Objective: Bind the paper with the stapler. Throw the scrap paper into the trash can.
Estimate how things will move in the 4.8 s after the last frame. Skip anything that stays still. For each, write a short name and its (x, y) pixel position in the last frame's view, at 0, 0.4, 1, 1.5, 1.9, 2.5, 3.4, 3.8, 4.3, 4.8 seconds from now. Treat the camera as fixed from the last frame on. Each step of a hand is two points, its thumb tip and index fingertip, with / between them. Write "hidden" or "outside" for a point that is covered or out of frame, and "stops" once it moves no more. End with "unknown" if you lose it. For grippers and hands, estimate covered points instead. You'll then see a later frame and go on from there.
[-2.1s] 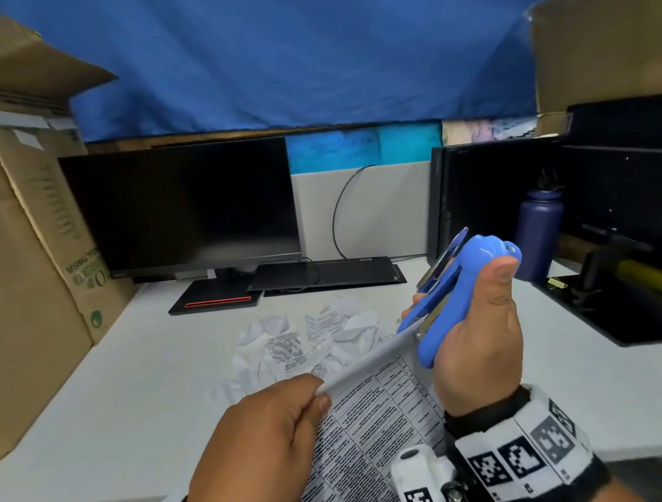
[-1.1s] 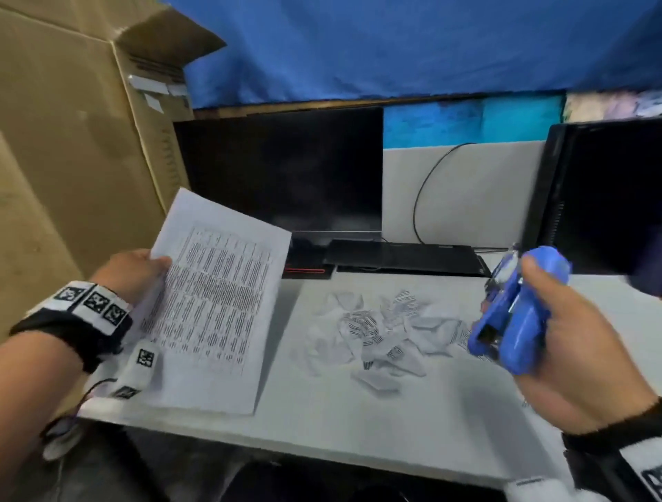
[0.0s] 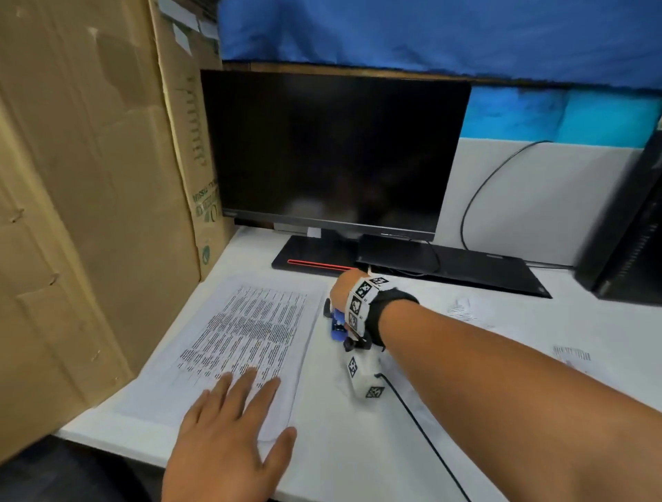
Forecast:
blue stapler: (337, 323) (336, 308) stops
small white paper scrap: (365, 378) (365, 378) (365, 378) (370, 377) (380, 379) (353, 323) (381, 385) (382, 381) (377, 373) (398, 326)
bunch of printed paper scraps: (583, 380) (583, 380) (583, 380) (583, 380) (579, 379) (591, 365) (595, 361) (595, 356) (561, 333) (559, 304)
left hand: (289, 445)/(275, 402) (288, 433)/(253, 362) (355, 425)/(349, 363) (369, 396)/(374, 378) (372, 384)/(365, 389) (350, 331)/(352, 317) (375, 391)/(387, 380) (381, 381)/(379, 366) (372, 375)/(375, 371) (404, 337)/(401, 343)
right hand: (324, 288)/(328, 295) (407, 291)/(413, 283) outside/(650, 445) outside (614, 391)/(615, 386) (634, 369)/(645, 364) (636, 378)/(661, 340) (652, 369)/(639, 336) (607, 339)/(600, 337) (602, 307)/(590, 287)

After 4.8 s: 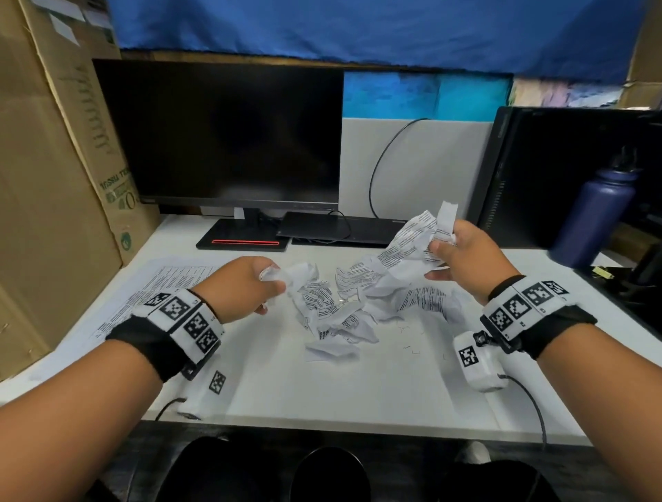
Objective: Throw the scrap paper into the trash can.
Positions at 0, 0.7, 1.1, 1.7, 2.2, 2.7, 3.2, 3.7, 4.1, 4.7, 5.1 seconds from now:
small white paper scrap: (284, 275) (329, 476) hidden hidden hidden hidden hidden hidden hidden hidden hidden
bunch of printed paper scraps: (416, 246) outside hidden hidden hidden hidden hidden hidden hidden hidden hidden
crumpled printed paper scraps: (316, 300) (316, 300) (316, 300) (316, 300) (319, 299) (322, 298) (311, 298) (319, 275) (308, 273) (321, 300) (318, 296)
large crumpled paper scraps: hidden (416, 302) (416, 302) (416, 302) (416, 302) (422, 300) (417, 303) (415, 305) (413, 273) (370, 287) (366, 286)
left hand: (285, 281)/(284, 286) (323, 488)/(318, 491) unknown
right hand: (429, 241)/(424, 228) (391, 499)/(379, 483) unknown

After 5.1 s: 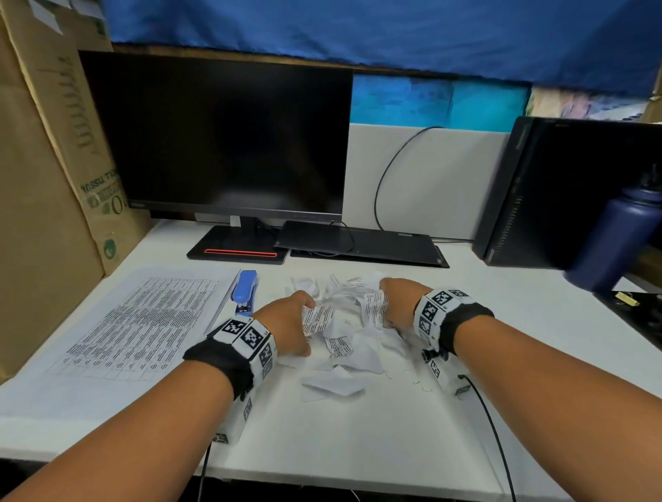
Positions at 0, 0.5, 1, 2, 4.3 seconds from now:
crumpled printed paper scraps: (318, 319) (297, 303) (281, 280) (297, 319) hidden
large crumpled paper scraps: (370, 307) (407, 231) (426, 228) (410, 266) hidden
left hand: (308, 349)/(312, 304) (296, 311)/(292, 303) (293, 276)/(289, 267) (299, 326)/(303, 314) outside
right hand: (392, 310)/(383, 296) (417, 246)/(408, 237) (435, 235)/(430, 220) (425, 266)/(414, 264) outside

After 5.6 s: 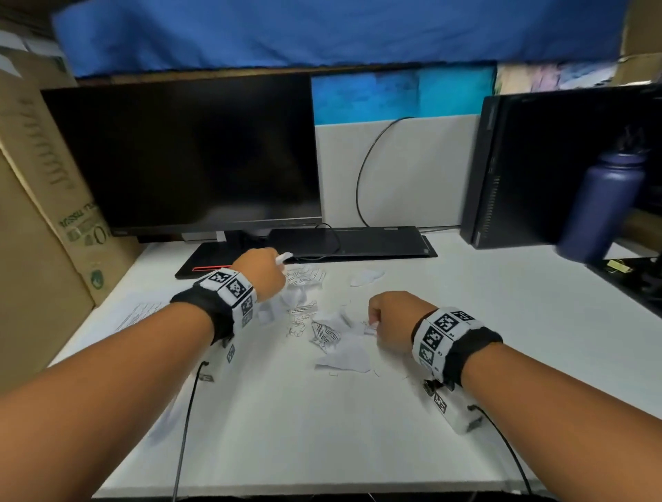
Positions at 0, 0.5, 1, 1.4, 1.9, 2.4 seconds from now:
handful of small paper scraps: (282, 259) (290, 261) (299, 263) (342, 331) (312, 294) (284, 301)
torn white paper scraps: (344, 352) (344, 352) (344, 352) (344, 352) (344, 352) (341, 369)
left hand: (280, 275)/(278, 275) (295, 302)/(271, 305) (296, 285)/(299, 286) (340, 357)/(340, 334) (325, 304)/(322, 294) (290, 290)/(284, 291)
right hand: (385, 326)/(375, 325) (465, 257)/(448, 264) (435, 333)/(439, 325) (439, 320)/(444, 315) (440, 301)/(443, 305) (326, 360)/(334, 338)

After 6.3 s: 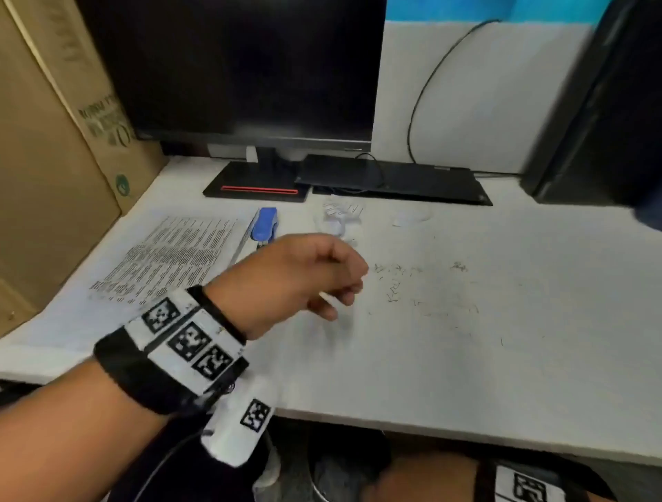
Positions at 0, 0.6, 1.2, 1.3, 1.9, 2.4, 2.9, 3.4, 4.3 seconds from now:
torn printed paper piece: (341, 213) (341, 213) (348, 208) (344, 207) (344, 221) (351, 196) (369, 311) (387, 241) (538, 235)
tiny white paper scrap: (333, 228) (339, 222) (335, 229) (334, 227) hidden hidden hidden (324, 230) (369, 276)
left hand: (356, 275)/(363, 277) (340, 235)/(347, 216) (346, 245)/(328, 233) (339, 244)/(326, 234) (315, 234)/(311, 221) (309, 236)/(305, 239) (308, 226)/(305, 229) (325, 246)/(319, 245) (378, 296)/(373, 291)
right hand: outside (423, 211)/(418, 209) (373, 199)/(372, 197) (352, 210)/(355, 207) (356, 212)/(364, 206) (363, 204)/(368, 187) (375, 286)/(381, 287) (395, 233)/(408, 229) (544, 249)/(529, 220)

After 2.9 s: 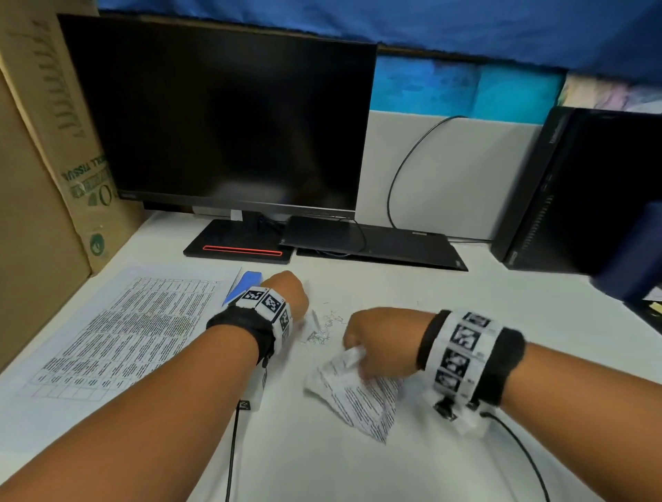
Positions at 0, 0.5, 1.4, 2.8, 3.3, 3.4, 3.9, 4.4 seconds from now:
torn printed paper piece: (357, 393) (376, 319) (535, 327) hidden hidden hidden hidden hidden
tiny white paper scrap: hidden (310, 301) (358, 356) hidden hidden hidden hidden hidden
left hand: (293, 295)/(289, 296) (310, 316)/(304, 315) (366, 376)/(361, 369) unknown
right hand: (364, 366)/(370, 368) (383, 312)/(396, 308) (526, 336)/(509, 306) unknown

